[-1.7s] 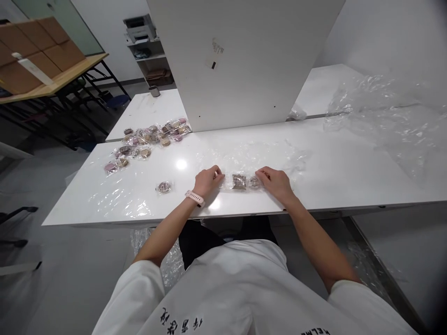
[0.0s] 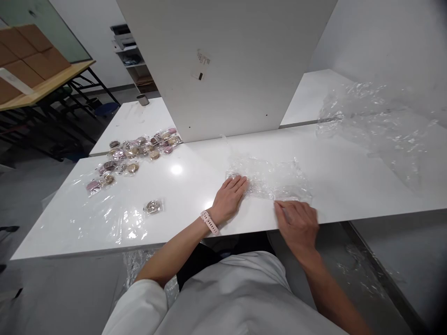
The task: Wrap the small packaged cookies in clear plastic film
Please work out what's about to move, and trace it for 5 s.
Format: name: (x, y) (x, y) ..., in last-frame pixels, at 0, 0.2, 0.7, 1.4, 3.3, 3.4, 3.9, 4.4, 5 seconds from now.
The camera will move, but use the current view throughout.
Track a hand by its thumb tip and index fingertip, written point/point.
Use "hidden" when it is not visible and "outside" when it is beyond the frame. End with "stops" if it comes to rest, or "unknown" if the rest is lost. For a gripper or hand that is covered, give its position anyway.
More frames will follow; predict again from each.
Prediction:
clear plastic film sheet: (267, 179) (267, 176) (244, 171) (239, 170) (289, 119) stops
clear plastic film sheet: hidden hidden hidden hidden (339, 124) (335, 129) (282, 193) (246, 182) (228, 187)
left hand: (245, 193)/(252, 183) (244, 190)/(254, 185) (241, 194)/(247, 190) (236, 166)/(232, 167) (223, 165)/(228, 162) (223, 164)/(228, 162) (231, 173)/(226, 167) (192, 176)/(182, 160) (233, 215)/(236, 202)
right hand: (277, 206)/(271, 202) (278, 206)/(273, 195) (241, 202)/(233, 177) (241, 171)/(239, 167) (283, 155)/(284, 141) (285, 161)/(286, 147) (288, 200)/(278, 191) (305, 157)/(301, 151) (235, 184)/(229, 175)

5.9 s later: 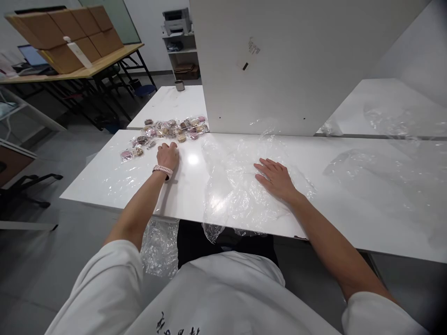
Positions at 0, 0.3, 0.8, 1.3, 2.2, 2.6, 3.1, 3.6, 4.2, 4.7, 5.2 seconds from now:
clear plastic film sheet: (248, 184) (252, 182) (254, 181) (253, 186) (264, 176) (260, 177) (262, 178) (272, 182) (267, 173) (267, 169) (275, 166)
dark round packaged cookie: (209, 174) (225, 169) (242, 197) (242, 197) hidden hidden hidden hidden hidden hidden hidden
golden round packaged cookie: (165, 146) (190, 158) (253, 189) (253, 189) hidden hidden hidden hidden hidden hidden hidden
left hand: (174, 152)/(175, 146) (222, 161)/(230, 153) (203, 200)/(194, 193) (214, 207)/(211, 220) (269, 202)/(272, 193) (256, 206)/(258, 202) (263, 166)/(262, 159) (266, 185)/(264, 180) (260, 172)/(257, 180) (263, 160)/(258, 168) (272, 158)/(263, 151)
right hand: (257, 176)/(253, 167) (261, 173)/(255, 165) (311, 178)/(312, 173) (292, 200)/(294, 203) (303, 175)/(304, 178) (250, 219)/(244, 197) (257, 206)/(246, 204) (271, 179)/(270, 179) (270, 183)/(268, 180) (265, 172)/(266, 165) (279, 159)/(274, 166)

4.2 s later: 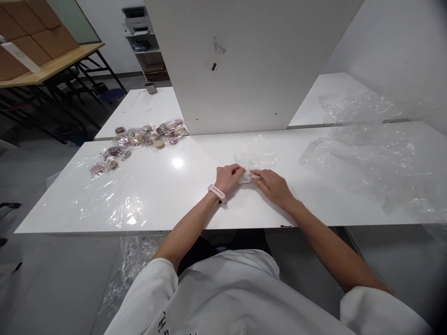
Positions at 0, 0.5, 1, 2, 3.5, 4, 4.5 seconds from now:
clear plastic film sheet: (249, 169) (249, 165) (256, 161) hidden hidden hidden hidden
clear plastic film sheet: hidden hidden hidden (340, 147) (243, 186) (245, 178) (243, 185)
left hand: (242, 169)/(241, 177) (244, 156)/(241, 166) (252, 154)/(243, 148) (254, 162)/(257, 160) (260, 258)/(259, 242) (217, 169)/(221, 163) (206, 165)/(206, 158)
right hand: (253, 178)/(251, 176) (248, 168)/(248, 161) (258, 155)/(255, 161) (301, 118)/(303, 116) (261, 118)/(257, 106) (252, 200)/(250, 181) (267, 183)/(262, 175)

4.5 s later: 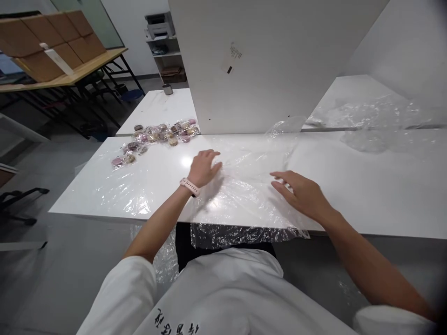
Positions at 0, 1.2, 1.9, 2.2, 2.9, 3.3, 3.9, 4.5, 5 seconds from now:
clear plastic film sheet: (251, 184) (248, 176) (248, 176) (250, 173) (257, 176) (261, 174) (262, 168) (260, 169) (257, 175)
golden round packaged cookie: (172, 141) (181, 154) (180, 158) (264, 193) (259, 197) (259, 197) (269, 196) (266, 200) (267, 200)
brown round packaged cookie: hidden hidden (176, 160) (195, 167) (249, 186) (249, 186) (259, 191) hidden hidden
left hand: (216, 163)/(217, 156) (190, 166)/(185, 149) (186, 165)/(185, 155) (259, 197)/(265, 190) (224, 225)/(229, 225) (243, 171)/(241, 175) (259, 206)/(267, 188) (263, 211)/(266, 192) (253, 201)/(258, 201)
right hand: (276, 183)/(271, 176) (271, 158)/(268, 154) (271, 158)/(268, 155) (271, 159)/(267, 154) (268, 234)/(261, 220) (269, 209)/(266, 210) (286, 204)/(282, 191) (286, 203)/(281, 209) (272, 211)/(265, 203)

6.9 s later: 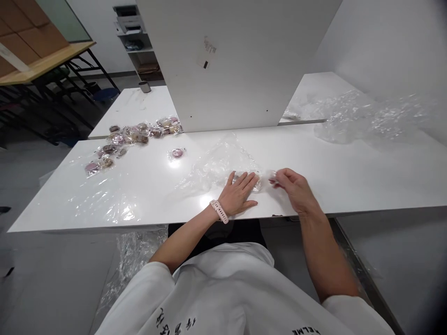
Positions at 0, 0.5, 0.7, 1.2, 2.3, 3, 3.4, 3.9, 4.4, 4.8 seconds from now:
clear plastic film sheet: (223, 169) (212, 171) (226, 170) (242, 176) (242, 170) (239, 159) (243, 157) (290, 117) (287, 120) (287, 120)
golden round packaged cookie: (256, 181) (244, 187) (243, 187) hidden hidden hidden hidden hidden hidden hidden
brown round packaged cookie: (239, 179) (228, 185) (227, 185) hidden hidden hidden hidden hidden hidden hidden
clear plastic film sheet: hidden hidden hidden hidden hidden hidden hidden hidden (347, 113) (301, 144)
left hand: (259, 202)/(260, 179) (213, 201)/(216, 195) (212, 177)/(214, 166) (236, 198)/(242, 185) (237, 170)/(231, 172) (233, 154)/(226, 164) (222, 152)/(222, 150) (222, 151)/(225, 149) stops
right hand: (271, 174)/(269, 180) (239, 190)/(234, 186) (238, 189)/(233, 185) (252, 188)/(245, 187) (247, 173)/(251, 166) (245, 152)/(242, 153) (249, 163)/(244, 156) (290, 123)/(292, 120) (314, 117)/(328, 109) (281, 179)/(277, 168)

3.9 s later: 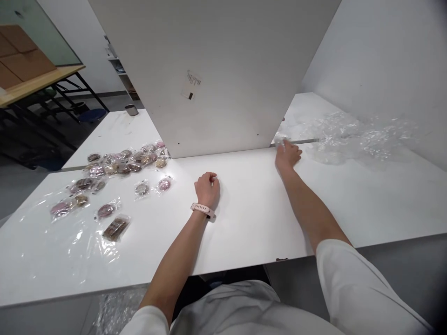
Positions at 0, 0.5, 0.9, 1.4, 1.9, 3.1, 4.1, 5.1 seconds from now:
pink round packaged cookie: (164, 184) (164, 184) (164, 184) (164, 184) (164, 184) (164, 184) (164, 184) (151, 185)
clear plastic film sheet: hidden (339, 139) (300, 178) (248, 223) (232, 225) (240, 225) (238, 225) (234, 216)
left hand: (214, 181)/(217, 178) (213, 180)/(218, 179) (215, 179)/(218, 181) (230, 201)/(227, 185) (151, 187)/(151, 181) (212, 233)/(202, 203) (204, 246)/(202, 221) (154, 186)/(147, 183)
right hand: (282, 146)/(284, 142) (306, 141)/(319, 133) (282, 217)/(276, 203) (284, 209)/(292, 193) (309, 233)/(314, 231) (260, 222)/(256, 189) (244, 184)/(242, 170) (246, 182)/(245, 171)

